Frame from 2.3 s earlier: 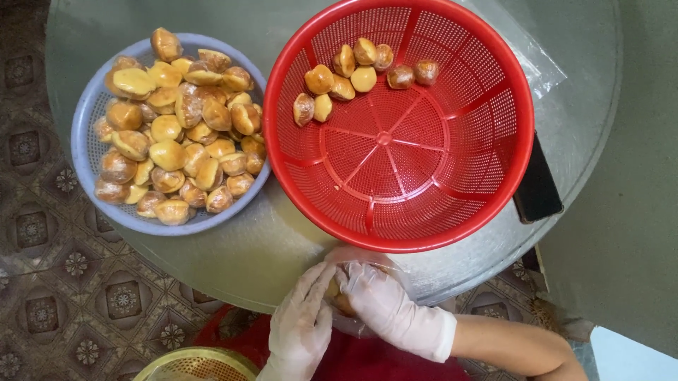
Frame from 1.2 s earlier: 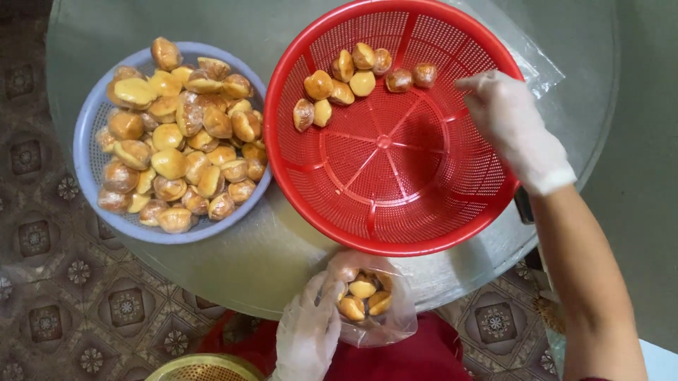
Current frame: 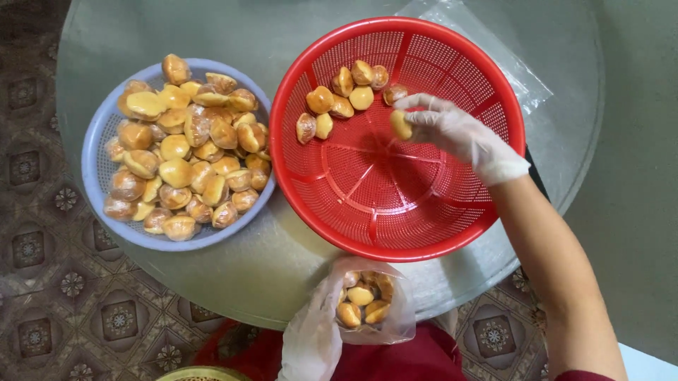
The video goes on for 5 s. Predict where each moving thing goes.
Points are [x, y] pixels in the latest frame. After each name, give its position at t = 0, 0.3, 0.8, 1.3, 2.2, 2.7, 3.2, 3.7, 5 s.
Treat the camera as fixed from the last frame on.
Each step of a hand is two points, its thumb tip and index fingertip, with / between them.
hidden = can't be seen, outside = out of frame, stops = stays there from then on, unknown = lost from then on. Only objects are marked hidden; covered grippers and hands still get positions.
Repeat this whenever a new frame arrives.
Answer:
small golden wrapped pastry: [402, 125] [386, 170] [371, 206] [365, 219] [364, 233] [365, 235] [365, 237] [365, 239] hidden
left hand: [330, 316]/[341, 270] [334, 313]/[338, 277] [322, 326]/[339, 271] [330, 315]/[337, 272] [329, 321]/[332, 278] [331, 323]/[335, 278] [329, 321]/[339, 279] [343, 326]/[341, 287] [340, 329]/[340, 284]
right hand: [406, 119]/[399, 111] [392, 159]/[372, 154] [378, 203]/[350, 188] [372, 219]/[343, 200] [371, 235]/[340, 215] [374, 251]/[338, 217] [375, 251]/[342, 215] [377, 256]/[350, 210] [339, 306]/[343, 293]

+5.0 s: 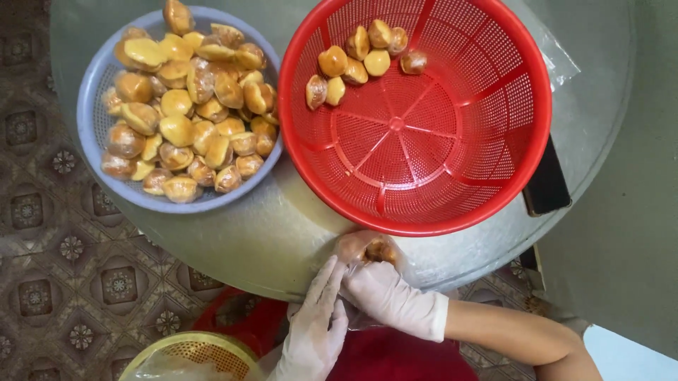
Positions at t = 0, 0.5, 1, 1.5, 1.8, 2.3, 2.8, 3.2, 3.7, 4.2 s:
clear plastic bag of pastries: [368, 270] [370, 272] [374, 283] [372, 282] [374, 280] [362, 267] [361, 267] [359, 268] [370, 280] [372, 283]
small golden wrapped pastry: [413, 61] [413, 61] [413, 61] [408, 68] [400, 88] [373, 264] [350, 293] [347, 290] [344, 291] [349, 301]
left hand: [338, 308]/[341, 262] [336, 308]/[338, 265] [333, 306]/[339, 263] [333, 311]/[337, 266] [333, 303]/[335, 262] [335, 289]/[334, 265] [333, 294]/[335, 264] [332, 296]/[335, 267] [335, 307]/[338, 270] [335, 307]/[340, 274]
right hand: [338, 285]/[342, 273] [345, 304]/[343, 274] [423, 119]/[414, 98] [409, 89]/[404, 56] [397, 104]/[392, 82] [387, 279]/[357, 262] [347, 312]/[338, 285] [353, 314]/[337, 279] [384, 252]/[366, 241] [347, 66]/[342, 37]

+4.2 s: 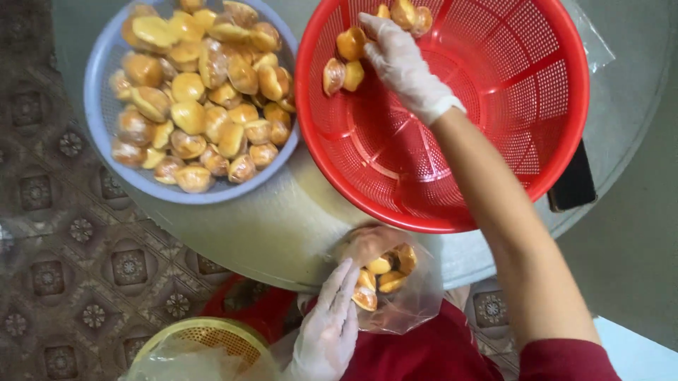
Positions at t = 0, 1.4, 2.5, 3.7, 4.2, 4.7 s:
clear plastic bag of pastries: [388, 278] [378, 263] [386, 274] [374, 268] stops
small golden wrapped pastry: [364, 297] [359, 280] [362, 294] [356, 287] stops
small golden wrapped pastry: [353, 75] [353, 75] [359, 72] [382, 280] [390, 288] [377, 285]
left hand: [348, 302]/[355, 268] [347, 290]/[353, 254] [349, 299]/[353, 259] stops
right hand: [365, 47]/[361, 15] [368, 280]/[361, 252] [378, 102]/[347, 64] [396, 299]/[375, 294] [386, 308]/[406, 279] [415, 278]/[402, 264]

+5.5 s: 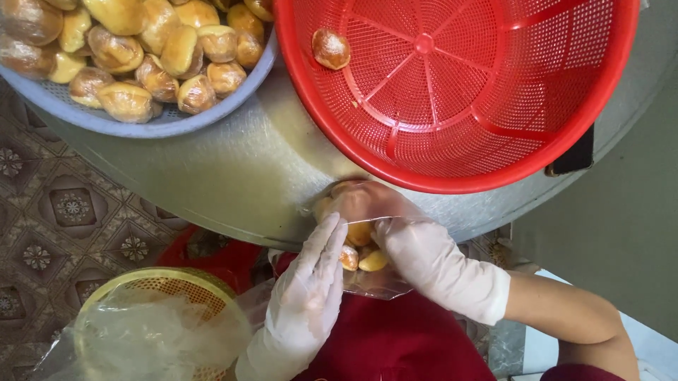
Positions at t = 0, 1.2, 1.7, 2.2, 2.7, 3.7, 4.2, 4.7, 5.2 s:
clear plastic bag of pastries: [369, 237] [381, 239] [381, 238] [382, 238] [389, 238] [385, 236] stops
left hand: [334, 255]/[340, 224] [362, 247]/[372, 218] [373, 248]/[362, 201] [376, 245]/[382, 197] [379, 209]/[380, 205] [377, 210]/[382, 206] [377, 206]/[377, 212] [372, 210]/[375, 214] [369, 229]/[370, 222]
right hand: [377, 222]/[359, 205] [399, 223]/[400, 201] [389, 203]/[380, 181] [397, 221]/[405, 221] [392, 227]/[400, 227] [385, 240]/[400, 226] [375, 247]/[410, 214] [380, 252]/[398, 227] [377, 240]/[412, 209]

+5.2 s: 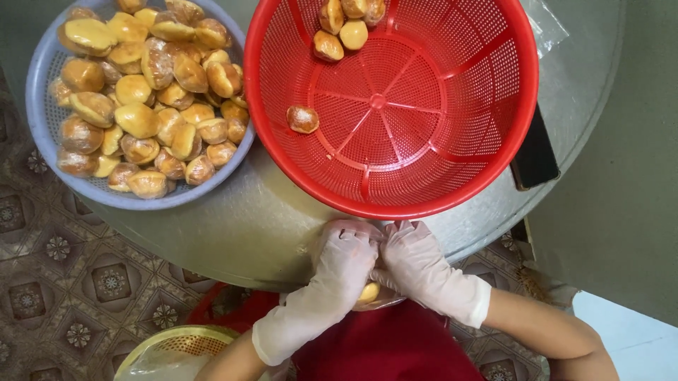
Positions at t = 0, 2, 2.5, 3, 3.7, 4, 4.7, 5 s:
clear plastic bag of pastries: [373, 267] [361, 252] [361, 252] [361, 252] [352, 257] [352, 261] [369, 266] [365, 258]
small golden wrapped pastry: hidden hidden hidden [393, 292] hidden hidden [349, 269] [342, 257]
small golden wrapped pastry: [369, 292] hidden [373, 284] [373, 284] [373, 286] [371, 286] [376, 276] [370, 267]
black smartphone: [534, 151] [521, 130] [544, 144] stops
right hand: [370, 271]/[396, 237] [501, 149]/[546, 124] [486, 199]/[523, 179] [447, 282]/[445, 252] [398, 271]/[388, 255] [398, 260]/[393, 237] [424, 259]/[404, 238] [409, 249]/[398, 230]

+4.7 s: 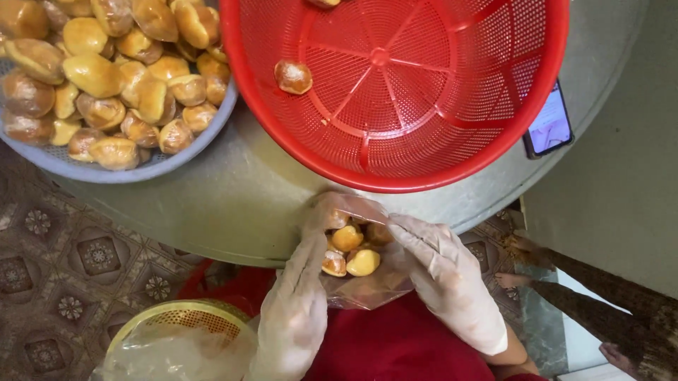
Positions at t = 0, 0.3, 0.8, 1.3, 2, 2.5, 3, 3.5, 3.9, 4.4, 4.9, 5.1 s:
clear plastic bag of pastries: [357, 251] [352, 243] [357, 240] [351, 244] [353, 244] [353, 246] [350, 249] [344, 240] [353, 247] [360, 245] stops
small golden wrapped pastry: [333, 262] [324, 252] [330, 248] [326, 256] [326, 268] [324, 264] [324, 261] hidden hidden hidden hidden hidden
small golden wrapped pastry: [293, 77] [293, 77] [293, 77] [293, 77] [288, 123] [280, 183] [252, 238] [360, 290] [327, 257] [350, 231] [360, 235] [363, 223]
left hand: [307, 279]/[319, 240] [297, 264]/[308, 229] [305, 256]/[320, 225] [287, 129]/[305, 109] [322, 106]/[326, 92] [289, 202]/[301, 155] [251, 256]/[255, 199] [361, 305]/[372, 266] [335, 273]/[325, 234] [353, 247]/[351, 208] [363, 249]/[357, 214] [362, 226]/[362, 202]
right hand: [416, 247]/[394, 226] [399, 238]/[388, 219] [403, 233]/[389, 212] [399, 237]/[378, 216] [390, 245]/[375, 221] [381, 241]/[370, 215] [382, 237]/[371, 209] [383, 242]/[376, 210] [394, 243]/[384, 210] [394, 248]/[388, 216] [389, 248]/[383, 212] [389, 251]/[379, 213]

